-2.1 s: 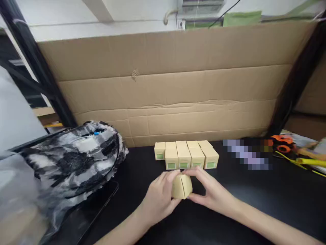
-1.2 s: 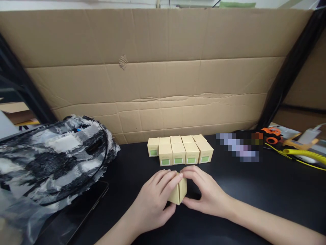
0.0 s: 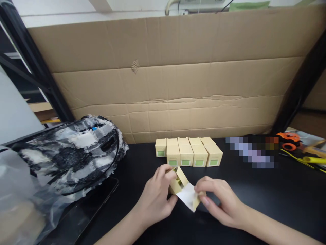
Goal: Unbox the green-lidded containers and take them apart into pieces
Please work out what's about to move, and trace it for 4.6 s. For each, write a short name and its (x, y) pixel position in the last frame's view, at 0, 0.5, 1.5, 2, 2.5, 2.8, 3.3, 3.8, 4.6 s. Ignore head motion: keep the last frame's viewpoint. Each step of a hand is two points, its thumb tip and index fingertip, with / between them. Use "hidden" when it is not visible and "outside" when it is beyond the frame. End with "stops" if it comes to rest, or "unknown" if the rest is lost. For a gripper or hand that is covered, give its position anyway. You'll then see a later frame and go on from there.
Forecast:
small tan carton with green label: (180, 184) (180, 174) (151, 151) (149, 160) (141, 163) (142, 163) (148, 165) (143, 162) (143, 155)
small tan carton with green label: (161, 148) (161, 148) (161, 148) (161, 148) (161, 148) (161, 148) (161, 148) (160, 149) (194, 171)
clear container with green lid: hidden hidden (200, 175) (196, 188) (197, 190) stops
left hand: (172, 190)/(177, 177) (173, 182)/(182, 183) (153, 155)/(141, 144) (150, 158)/(141, 149) (144, 155)/(150, 154) (146, 156)/(151, 156) (145, 154)/(152, 156) (145, 154)/(143, 150) (149, 152)/(147, 149)
right hand: (201, 198)/(195, 192) (194, 188)/(183, 178) (194, 186)/(192, 164) (188, 184)/(185, 165) (158, 167)/(159, 168) (160, 171)/(162, 172) (164, 176)/(155, 171) (158, 143)/(158, 138) (203, 176)/(190, 157)

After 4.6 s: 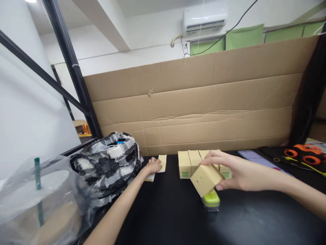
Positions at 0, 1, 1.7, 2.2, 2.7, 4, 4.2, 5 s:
small tan carton with green label: (158, 166) (162, 161) stops
small tan carton with green label: (206, 179) (190, 177) (202, 155) (189, 150) (187, 168) (163, 163) (163, 163) hidden
clear container with green lid: hidden hidden hidden (223, 164) (228, 190) (228, 193) stops
left hand: (163, 163)/(161, 161) (186, 185)/(189, 170) (211, 163)/(217, 164) (186, 158)/(186, 142) (190, 169)/(189, 166) (166, 164)/(163, 158) (166, 166)/(163, 160) (179, 165)/(171, 143)
right hand: (214, 183)/(201, 166) (208, 184)/(205, 187) (216, 152)/(202, 153) (217, 167)/(214, 157) (224, 189)/(212, 179) (180, 161)/(178, 154) (180, 156)/(178, 154) (193, 155)/(185, 142)

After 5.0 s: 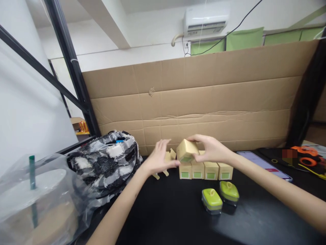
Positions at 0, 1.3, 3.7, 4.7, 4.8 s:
small tan carton with green label: (187, 151) (213, 154) (149, 169) (146, 161) (146, 161)
small tan carton with green label: (185, 171) (185, 171) (185, 171) (171, 162) (172, 160)
left hand: (179, 165)/(172, 143) (214, 157)/(220, 159) (158, 156)/(156, 155) (170, 169)/(169, 158) (169, 165)/(170, 156)
right hand: (193, 156)/(185, 142) (219, 152)/(213, 155) (188, 164)/(183, 159) (181, 172)/(176, 169) (180, 168)/(176, 162)

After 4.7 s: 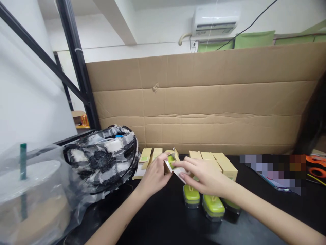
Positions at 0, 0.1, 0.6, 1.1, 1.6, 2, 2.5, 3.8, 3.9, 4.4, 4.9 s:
small tan carton with green label: (172, 162) (173, 159) (183, 143) (161, 148) (169, 157) (170, 153) (170, 157) (157, 158) (156, 153) stops
small tan carton with green label: (195, 154) (195, 154) (195, 154) (195, 154) hidden hidden hidden (194, 145) (194, 149) (193, 159) (207, 150)
clear container with green lid: (171, 159) (172, 156) (193, 159) (182, 167) (186, 176) stops
left hand: (170, 169)/(170, 157) (169, 165)/(171, 156) (185, 154)/(191, 155) (162, 148)/(151, 143) (167, 149)/(172, 151) (167, 148)/(172, 149) (167, 149)/(171, 151) (171, 143)/(166, 141) (186, 153)/(178, 139) (189, 165)/(194, 152) (209, 153)/(215, 151)
right hand: (182, 173)/(176, 170) (181, 169)/(176, 162) (193, 144)/(187, 149) (179, 179)/(178, 164) (179, 163)/(173, 161) (178, 157)/(171, 158) (177, 162)/(173, 165) (197, 152)/(192, 136) (199, 154)/(193, 140) (208, 173)/(205, 176) (218, 153)/(209, 157)

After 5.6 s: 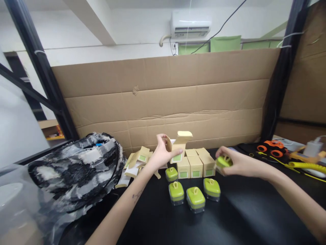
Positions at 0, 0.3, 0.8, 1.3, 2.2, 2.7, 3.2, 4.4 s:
small tan carton with green label: (177, 150) (175, 146) (188, 159) (169, 142) (143, 160) (145, 156) stops
small tan carton with green label: (183, 169) (183, 169) (183, 169) (183, 169) (180, 154) (185, 160) (175, 158) (160, 141)
clear container with green lid: (224, 164) (223, 183) (222, 184) (219, 187) stops
left hand: (181, 149)/(169, 138) (179, 145)/(170, 143) (190, 153)/(194, 156) (165, 136)/(171, 138) (150, 152)/(148, 152) (184, 174)/(186, 147) (171, 168)/(176, 151) (162, 150)/(156, 133)
right hand: (223, 170)/(217, 159) (221, 177)/(212, 167) (201, 170)/(193, 165) (188, 161)/(187, 166) (183, 161)/(178, 147) (188, 168)/(194, 152) (189, 168)/(182, 160) (188, 176)/(178, 166)

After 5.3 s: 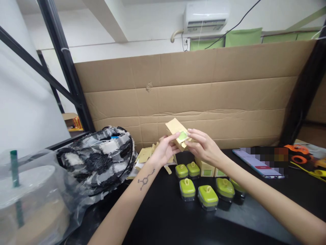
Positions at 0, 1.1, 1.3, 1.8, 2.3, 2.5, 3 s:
small tan carton with green label: (179, 135) (156, 151) hidden hidden hidden hidden hidden
small tan carton with green label: (198, 158) (199, 150) (198, 144) (182, 145) (179, 136) (178, 141) (177, 133)
left hand: (180, 134)/(182, 135) (157, 147)/(155, 147) (176, 148)/(173, 137) (183, 151)/(181, 140) (180, 144)/(187, 146) (183, 148)/(189, 147) (176, 143)/(185, 141)
right hand: (190, 145)/(183, 146) (201, 151)/(197, 144) (198, 147)/(198, 140) (194, 144)/(192, 141) (191, 135)/(186, 142) (186, 142)/(183, 147) (189, 138)/(185, 139)

